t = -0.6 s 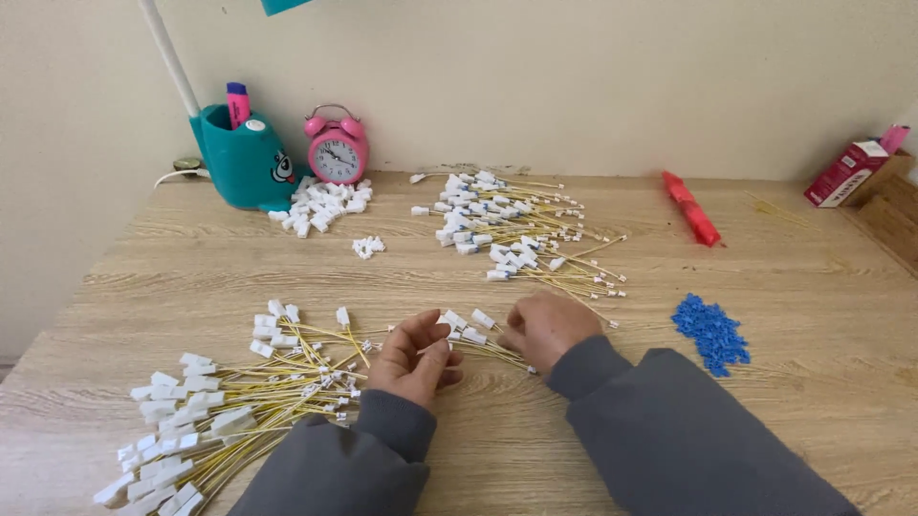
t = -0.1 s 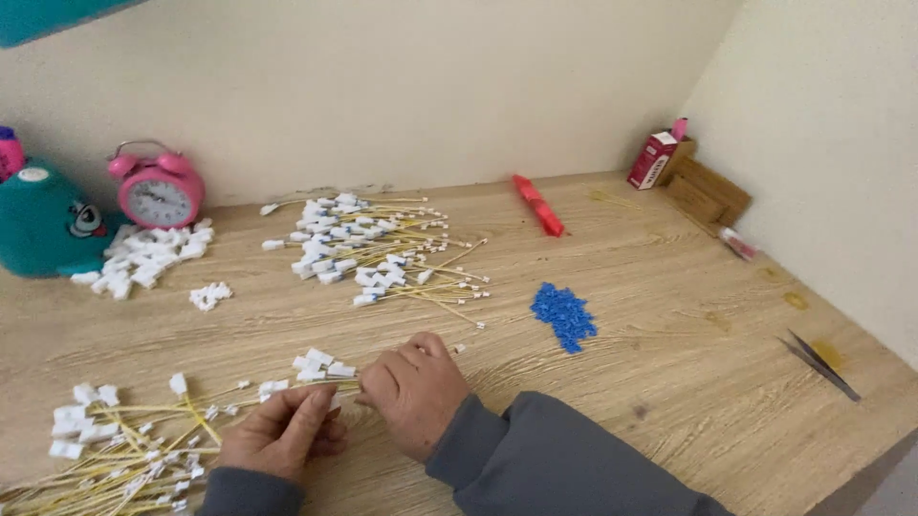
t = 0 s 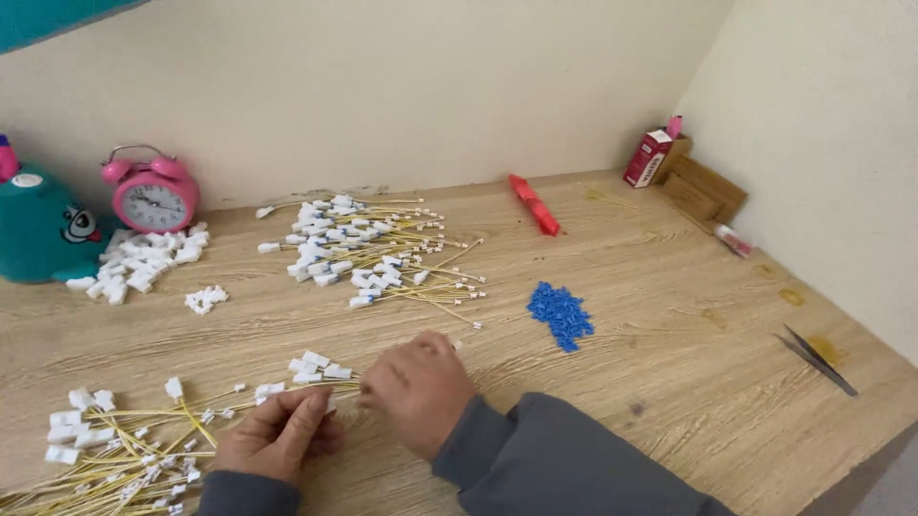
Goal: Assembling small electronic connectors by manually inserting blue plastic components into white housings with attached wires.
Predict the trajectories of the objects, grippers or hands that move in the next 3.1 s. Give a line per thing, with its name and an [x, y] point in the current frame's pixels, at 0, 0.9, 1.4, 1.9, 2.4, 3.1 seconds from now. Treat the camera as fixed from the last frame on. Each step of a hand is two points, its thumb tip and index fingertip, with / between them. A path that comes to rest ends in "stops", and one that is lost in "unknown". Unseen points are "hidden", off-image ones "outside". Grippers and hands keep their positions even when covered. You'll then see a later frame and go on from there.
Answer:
yellow wire with white connector housing: [356, 393] [379, 385] [389, 383] [373, 358] [376, 340] [367, 345]
small blue plastic insert: hidden [509, 327] [465, 339] [411, 354] [341, 373] [342, 377]
left hand: [318, 403]/[321, 397] [316, 402]/[323, 390] [334, 407]/[333, 392] [336, 402]/[330, 382] [328, 399]/[327, 378] [336, 405]/[332, 385]
right hand: [357, 391]/[371, 379] [526, 318]/[523, 319] [509, 320]/[510, 329] [396, 348]/[392, 354] [354, 374]/[338, 361] [350, 381]/[346, 376]

